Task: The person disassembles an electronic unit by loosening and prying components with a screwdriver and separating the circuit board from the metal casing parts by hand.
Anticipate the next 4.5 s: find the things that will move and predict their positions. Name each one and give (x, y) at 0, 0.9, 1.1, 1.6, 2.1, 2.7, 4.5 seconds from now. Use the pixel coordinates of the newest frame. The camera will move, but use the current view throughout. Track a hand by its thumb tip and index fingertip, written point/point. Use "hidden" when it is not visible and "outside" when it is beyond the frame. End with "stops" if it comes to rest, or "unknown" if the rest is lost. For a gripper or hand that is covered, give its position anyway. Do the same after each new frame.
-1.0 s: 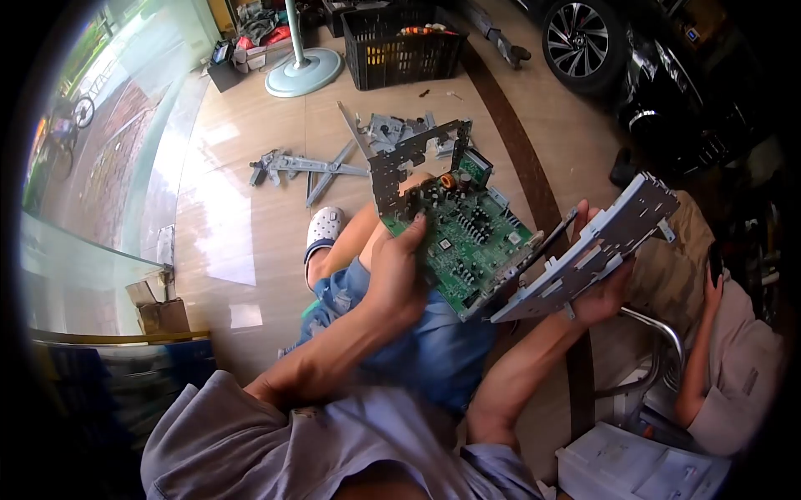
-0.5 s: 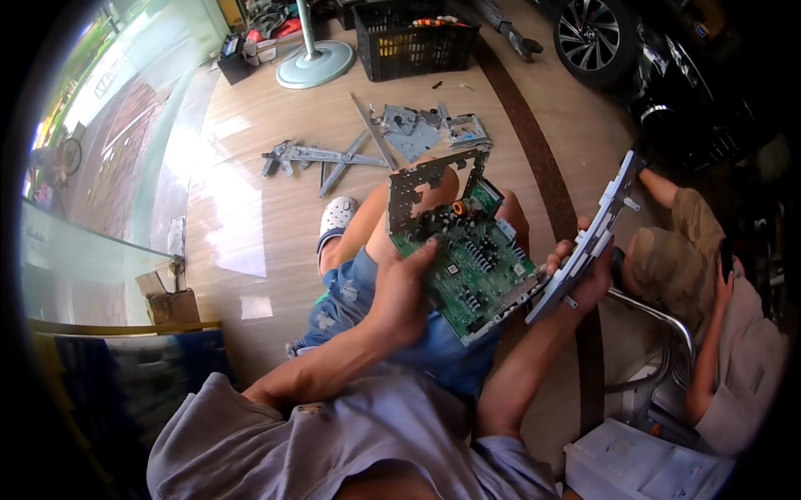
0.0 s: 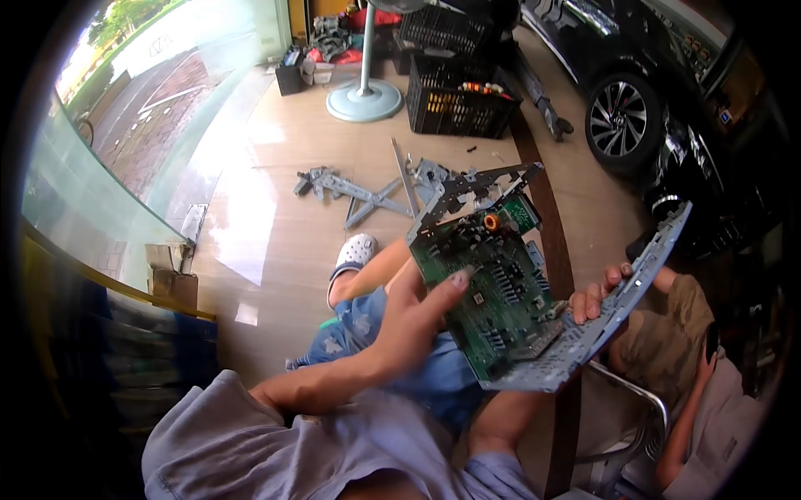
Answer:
green circuit board with metal frame: (491, 281) (420, 376) (426, 379) (407, 356) (423, 338) (445, 346) (430, 326)
perforated silver metal casing plate: (603, 319) (529, 376) (521, 389) (513, 362) (568, 383) (568, 345) (594, 334)
left hand: (459, 277)/(465, 249) (418, 276)/(417, 321) (437, 267)/(431, 312) (421, 259)/(401, 298) (454, 245)/(436, 275) (471, 262)/(443, 283) (455, 259)/(461, 259)
right hand: (626, 294)/(624, 269) (571, 322)/(555, 300) (538, 353)/(524, 336) (517, 402)/(521, 386) (576, 398)/(562, 376) (602, 351)/(592, 346) (612, 360)/(615, 346)

